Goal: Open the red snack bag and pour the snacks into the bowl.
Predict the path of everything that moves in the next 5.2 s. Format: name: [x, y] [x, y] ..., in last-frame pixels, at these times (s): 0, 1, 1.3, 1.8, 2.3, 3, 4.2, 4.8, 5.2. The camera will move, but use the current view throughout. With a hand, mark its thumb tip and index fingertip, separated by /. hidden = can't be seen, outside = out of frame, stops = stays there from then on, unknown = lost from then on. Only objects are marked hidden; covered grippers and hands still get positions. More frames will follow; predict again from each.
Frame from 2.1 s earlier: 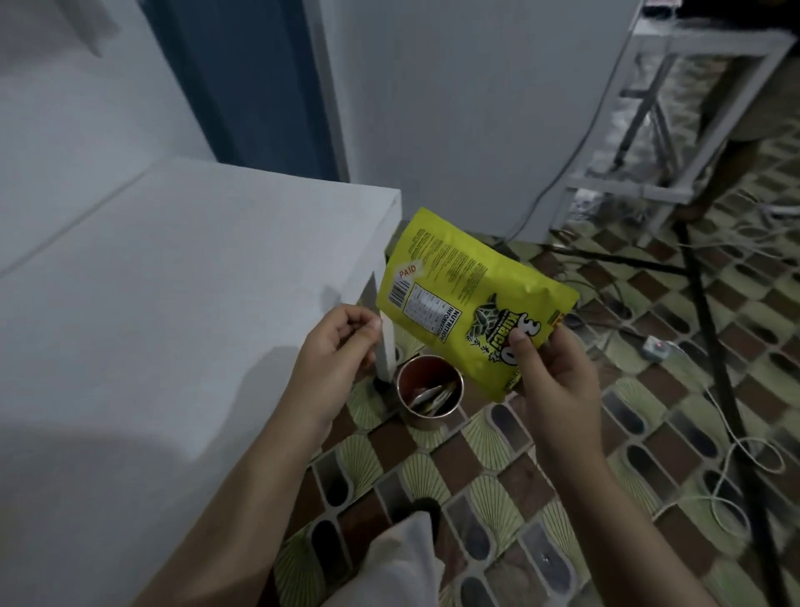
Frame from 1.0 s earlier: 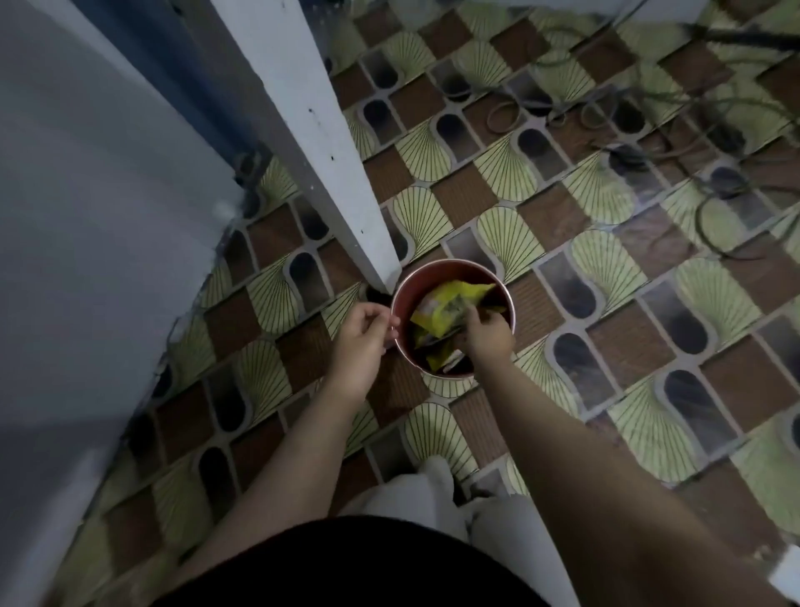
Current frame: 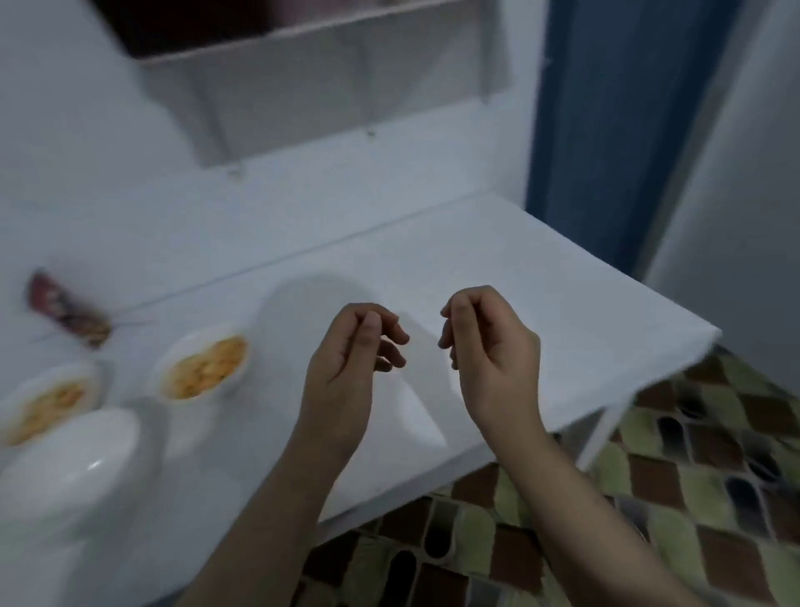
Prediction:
red snack bag: [69, 310] outside [0, 324] outside outside [220, 435] [251, 447] [254, 435] [250, 429]
left hand: [370, 319]/[397, 329] outside [7, 286]/[6, 299] outside outside [255, 386]/[261, 417] [271, 399]/[261, 427] [250, 391]/[223, 426] [275, 376]/[251, 406]
right hand: [462, 301]/[447, 323] outside [8, 277]/[10, 287] [34, 284]/[33, 293] [29, 270]/[21, 283] [276, 381]/[266, 402] [294, 402]/[306, 417] [311, 379]/[323, 399] [301, 381]/[310, 397]

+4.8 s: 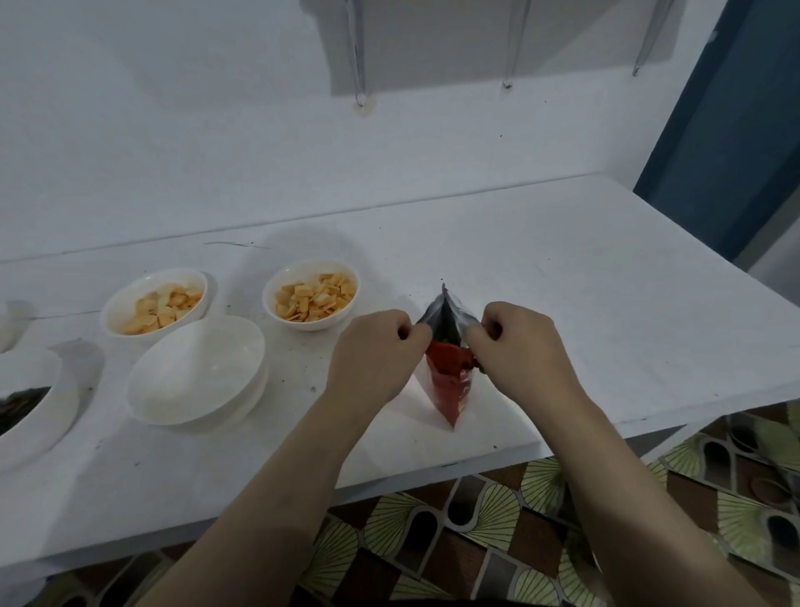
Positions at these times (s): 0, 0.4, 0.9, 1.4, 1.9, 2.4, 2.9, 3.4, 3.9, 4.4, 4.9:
red snack bag: [448, 363] [446, 358] [468, 312] [455, 306] [445, 312] [313, 270] [150, 268] [90, 288] [94, 301] [98, 304] [101, 301]
left hand: [418, 322]/[396, 350] [444, 312]/[420, 337] [404, 283]/[422, 304] [409, 305]/[439, 306] [410, 296]/[436, 296] [292, 261]/[316, 263] [127, 236]/[159, 246] [49, 241]/[89, 260] [25, 239]/[63, 275] [28, 232]/[36, 273] [27, 232]/[36, 272]
right hand: [477, 324]/[494, 345] [471, 323]/[487, 340] [514, 285]/[516, 306] [490, 296]/[510, 323] [487, 277]/[509, 309] [341, 275]/[365, 297] [162, 249]/[156, 249] [93, 239]/[98, 238] [147, 279]/[136, 288] [167, 299]/[157, 306] [172, 295]/[172, 292]

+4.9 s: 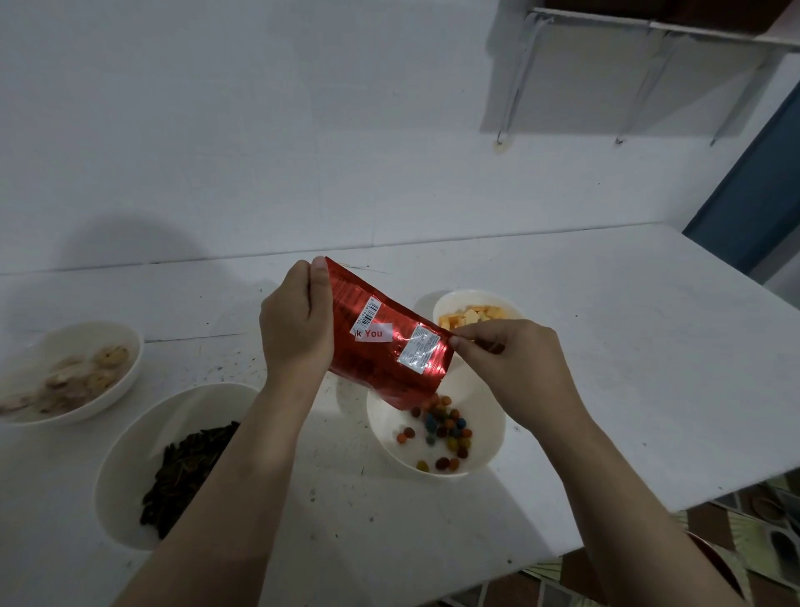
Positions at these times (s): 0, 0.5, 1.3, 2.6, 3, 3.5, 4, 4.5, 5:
red snack bag: [385, 338] [391, 334] [394, 333] [426, 331] [441, 335] [444, 332] [458, 346] [475, 318] [460, 322]
left hand: [314, 257]/[320, 302] [321, 254]/[327, 298] [325, 253]/[329, 298] [387, 284]/[371, 280] [423, 288]/[417, 286] [406, 280]/[423, 277] [427, 291]/[436, 285] [438, 359]/[439, 352] [428, 259]/[441, 267]
right hand: [459, 333]/[447, 329] [463, 336]/[455, 330] [472, 331]/[460, 328] [477, 324]/[456, 322] [509, 297]/[485, 279] [495, 297]/[473, 283] [488, 303]/[479, 304] [527, 273]/[514, 276] [457, 330]/[459, 318]

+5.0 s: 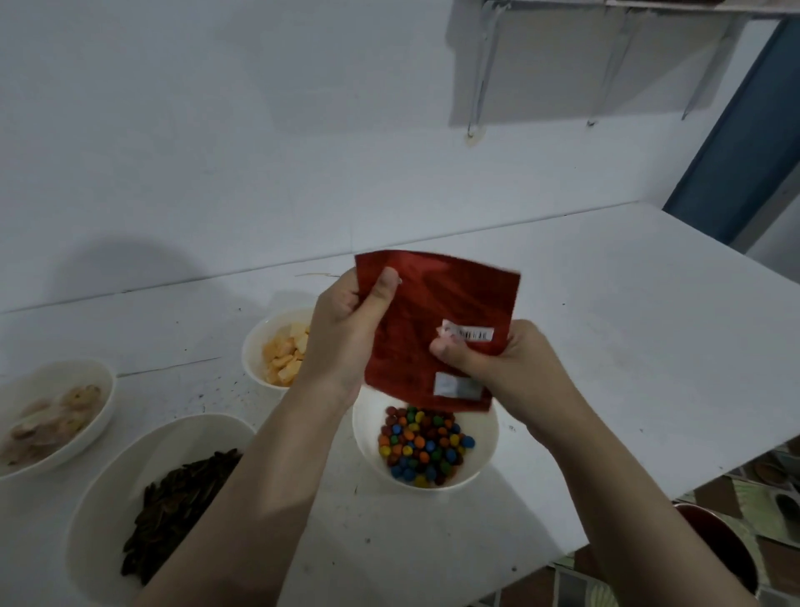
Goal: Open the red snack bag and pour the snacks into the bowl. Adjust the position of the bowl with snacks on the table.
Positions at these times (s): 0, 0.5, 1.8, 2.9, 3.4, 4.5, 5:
red snack bag: [438, 330] [455, 284] outside [702, 544] outside hidden hidden
left hand: [396, 268]/[412, 275] [397, 263]/[404, 260] outside [708, 496]/[710, 500] outside [332, 264]/[349, 267] outside
right hand: [434, 339]/[436, 326] [505, 325]/[511, 305] outside [708, 530]/[721, 538] outside [452, 239]/[441, 269] [41, 369]/[73, 378]

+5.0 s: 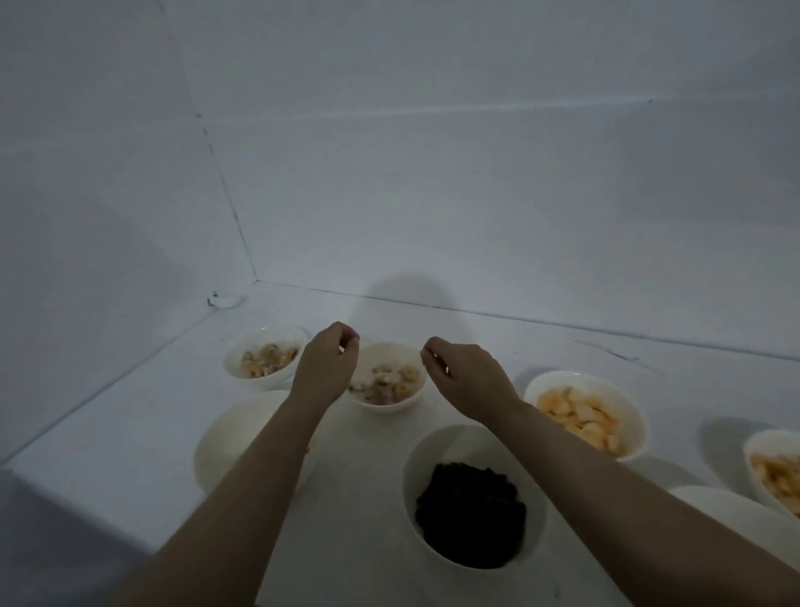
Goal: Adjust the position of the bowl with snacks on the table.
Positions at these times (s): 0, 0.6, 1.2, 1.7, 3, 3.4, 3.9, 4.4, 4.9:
small white bowl of wrapped brown snacks: [266, 357] [264, 351] [329, 325] [379, 314] stops
small white bowl of wrapped cookies: [386, 378] [386, 366] [440, 341] [481, 329] stops
small white bowl of pale round crackers: [585, 415] [585, 415] [585, 415] [585, 415] [585, 415] [577, 407] [605, 360] stops
small white bowl of orange chips: [778, 473] [778, 473] [778, 473] [778, 473] [778, 473] outside [785, 420] [782, 385] [788, 390]
left hand: [351, 339]/[357, 342] [280, 371]/[291, 357] [330, 342]/[348, 335] [378, 331]/[395, 323] [665, 440]/[641, 435] [622, 439]/[623, 441] [631, 391]/[643, 383] [636, 384]/[647, 378] [628, 420]/[626, 410]
right hand: [426, 351]/[435, 363] [345, 392]/[348, 380] [412, 354]/[411, 347] [455, 339]/[452, 330] [751, 467]/[734, 454] [786, 498]/[772, 490] [787, 437]/[764, 429] [786, 405]/[764, 400] [688, 415]/[668, 413]

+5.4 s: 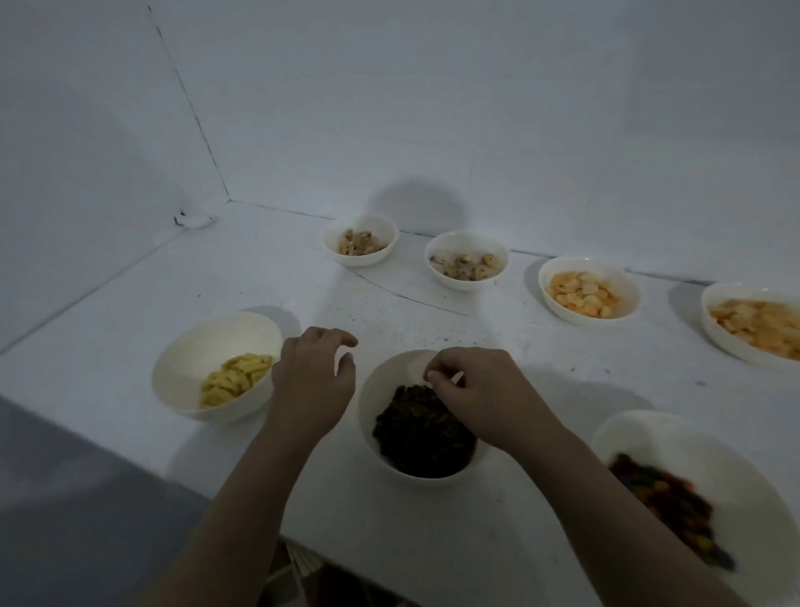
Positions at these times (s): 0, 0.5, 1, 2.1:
large white bowl for colorful candies: [694, 503] [694, 503] [694, 503] [708, 437]
large white bowl of dark seeds: [422, 418] [441, 411] [497, 350] [492, 338]
large white bowl of yellow puffs: [219, 365] [219, 355] [349, 297] [366, 302]
left hand: [345, 353]/[354, 339] [300, 358]/[283, 356] [376, 333]/[381, 336] [530, 396]/[540, 367]
right hand: [433, 367]/[422, 373] [361, 398]/[370, 412] [463, 385]/[455, 373] [641, 455]/[635, 422]

